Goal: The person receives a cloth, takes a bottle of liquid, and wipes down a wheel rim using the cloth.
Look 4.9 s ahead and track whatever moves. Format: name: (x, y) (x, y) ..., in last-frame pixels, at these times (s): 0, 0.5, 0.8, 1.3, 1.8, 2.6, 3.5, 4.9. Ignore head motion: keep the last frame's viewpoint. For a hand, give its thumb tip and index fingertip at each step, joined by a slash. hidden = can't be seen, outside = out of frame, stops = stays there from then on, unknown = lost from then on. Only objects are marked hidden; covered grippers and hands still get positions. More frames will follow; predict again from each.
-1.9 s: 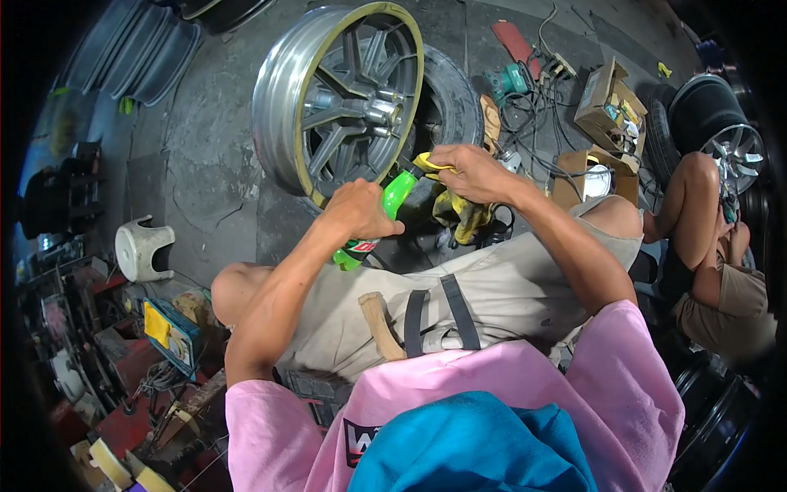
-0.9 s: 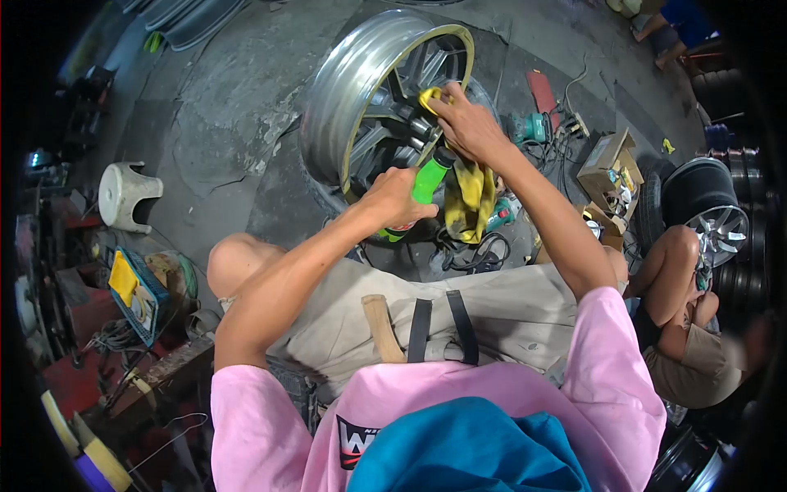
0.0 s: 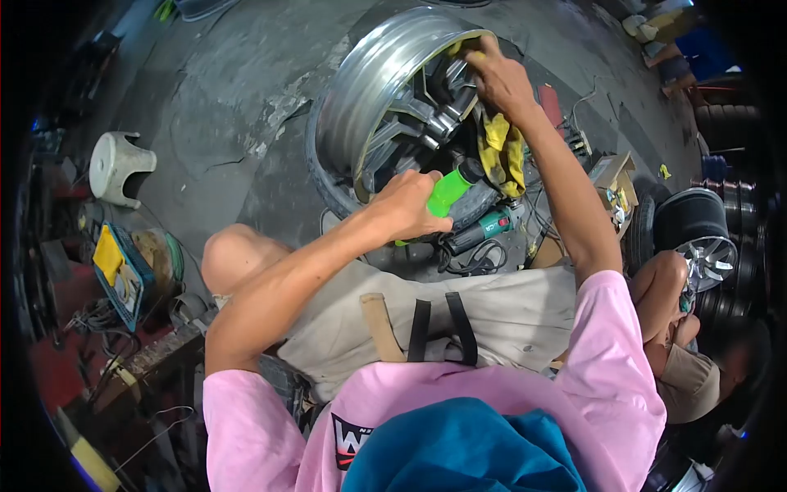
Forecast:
stained yellow cloth: (498, 141) (499, 170) (468, 129) (506, 153) (510, 155) (468, 147) (463, 142) (469, 137)
left hand: (447, 218)/(435, 187) (449, 219)/(435, 194) (447, 223)/(433, 200) (450, 223)/(435, 202) (453, 223)/(438, 203) (454, 230)/(440, 200) (459, 230)/(445, 200) (462, 228)/(449, 206)
right hand: (477, 73)/(463, 55) (471, 121)/(457, 106) (470, 137)/(459, 119) (460, 136)/(456, 120) (460, 138)/(458, 127) (448, 118)/(458, 103) (446, 112)/(458, 101) (460, 100)/(459, 105)

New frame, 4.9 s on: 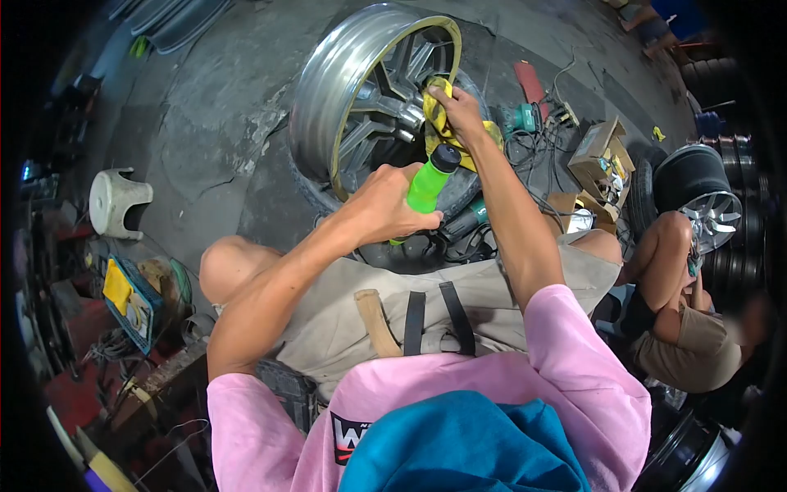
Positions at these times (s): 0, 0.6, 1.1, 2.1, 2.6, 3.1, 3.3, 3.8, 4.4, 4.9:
green plastic bottle with black cap: (422, 194) (426, 197) (423, 199) (420, 199) (405, 194) (437, 194) (476, 210) (447, 158) (409, 148) (416, 214)
stained yellow cloth: (443, 123) (484, 142) (462, 126) (433, 130) (460, 130) (480, 170) (512, 197) (509, 199) (486, 185) (505, 197)
left hand: (436, 213)/(421, 193) (443, 217)/(425, 196) (435, 218)/(423, 193) (436, 223)/(418, 199) (427, 214)/(404, 193) (457, 213)/(459, 156) (495, 247)/(504, 182) (470, 185)/(463, 154) (432, 169)/(419, 144) (426, 231)/(412, 211)
right hand: (427, 89)/(428, 94) (415, 99)/(430, 92) (458, 83)/(461, 86) (389, 95)/(400, 81) (381, 89)/(398, 75) (493, 161)/(475, 157) (507, 191)/(492, 188) (537, 201)/(535, 205) (542, 178)/(530, 184) (509, 206)/(500, 165)

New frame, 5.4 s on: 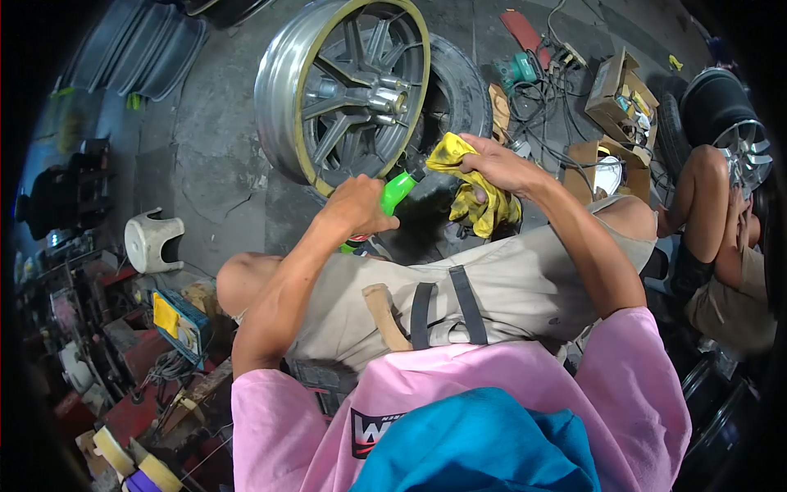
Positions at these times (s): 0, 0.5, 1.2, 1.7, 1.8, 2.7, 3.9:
green plastic bottle with black cap: (382, 208) (382, 211) (391, 180) (378, 180) (379, 180) (379, 188) (381, 199)
stained yellow cloth: (477, 191) (475, 193) (453, 163) (433, 117) (437, 121) (382, 124) (357, 101)
left hand: (391, 222)/(375, 201) (390, 227)/(371, 206) (408, 197)/(389, 181) (394, 201)/(377, 170) (392, 202)/(376, 168) (393, 213)/(377, 180) (393, 225)/(374, 193)
right hand: (459, 167)/(441, 153) (453, 171)/(432, 156) (430, 125)/(411, 120) (355, 77)/(343, 75) (372, 85)/(358, 80) (351, 95)/(316, 77) (375, 114)/(361, 99)

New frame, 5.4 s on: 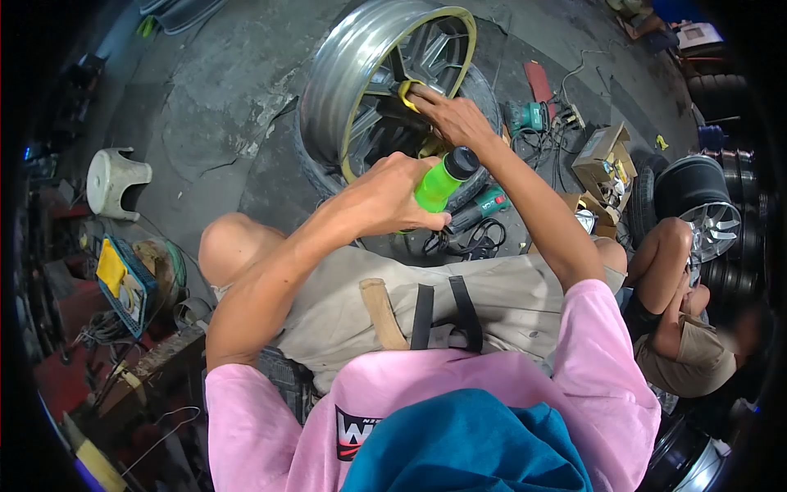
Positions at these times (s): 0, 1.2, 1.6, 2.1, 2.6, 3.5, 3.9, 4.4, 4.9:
green plastic bottle with black cap: (433, 191) (434, 188) (429, 183) (422, 174) (440, 176) (432, 184) (441, 190) (442, 193) (449, 199)
stained yellow cloth: (414, 103) (441, 120) (426, 121) (432, 105) (418, 98) (433, 123) (415, 118) (416, 132) (389, 134)
left hand: (441, 218)/(426, 186) (441, 215)/(425, 184) (440, 210)/(418, 182) (428, 204)/(415, 175) (451, 208)/(427, 177) (444, 220)/(426, 187) (454, 221)/(430, 190) (461, 228)/(429, 196) (466, 236)/(443, 205)
right hand: (435, 118)/(412, 96) (456, 111)/(446, 104) (408, 86)/(415, 71) (432, 94)/(439, 85) (441, 107)/(424, 97) (448, 130)/(446, 115) (426, 131)/(423, 112) (406, 98)/(402, 94) (392, 102)/(387, 94)

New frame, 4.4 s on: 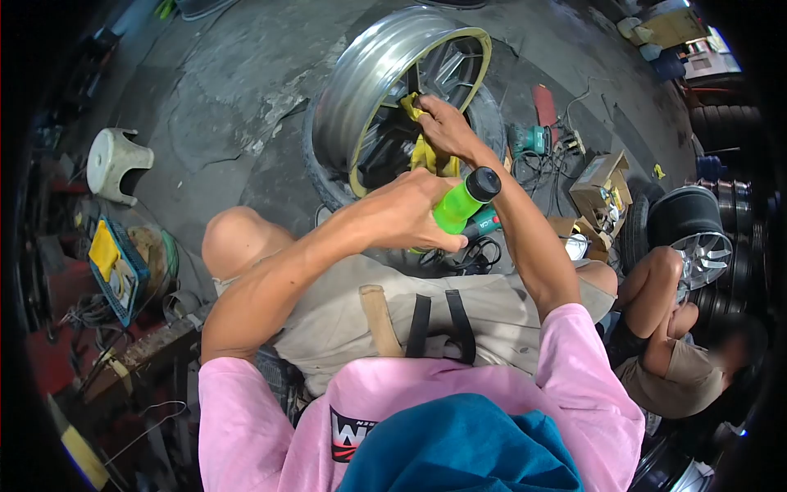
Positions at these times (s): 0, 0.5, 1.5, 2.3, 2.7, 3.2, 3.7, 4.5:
green plastic bottle with black cap: (451, 210) (457, 217) (455, 227) (454, 221) (451, 227) stops
stained yellow cloth: (425, 148) (400, 147) (409, 154) (415, 148) (444, 146) (431, 156) (441, 150) (436, 156)
left hand: (467, 246)/(437, 212) (472, 254)/(451, 222) (465, 259)/(461, 221) (469, 256)/(452, 220) (463, 262)/(441, 231) (464, 261)/(440, 229) (466, 264)/(444, 231) (462, 259)/(439, 225)
right hand: (419, 113)/(415, 109) (407, 116)/(403, 107) (409, 117)/(407, 108) (415, 113)/(415, 101) (440, 91)/(429, 80) (436, 131)/(431, 122) (427, 110)/(420, 104) (434, 131)/(430, 125)

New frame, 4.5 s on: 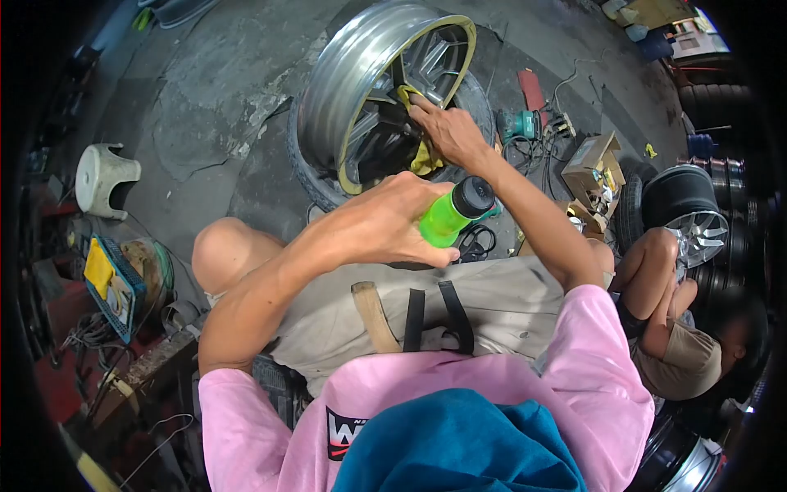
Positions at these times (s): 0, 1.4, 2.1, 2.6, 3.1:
green plastic bottle with black cap: (441, 221) (444, 222) (445, 222) (433, 188) (95, 178)
stained yellow cloth: (424, 148) (392, 144) (390, 146) (462, 147) (223, 127)
left hand: (457, 254)/(432, 220) (460, 259)/(443, 222) (457, 260)/(449, 221) (454, 219)/(441, 182) (103, 145)/(103, 126)
right hand: (421, 123)/(417, 117) (394, 108)/(392, 108) (401, 112)/(396, 112) (478, 130)/(468, 128) (525, 97)/(504, 85)

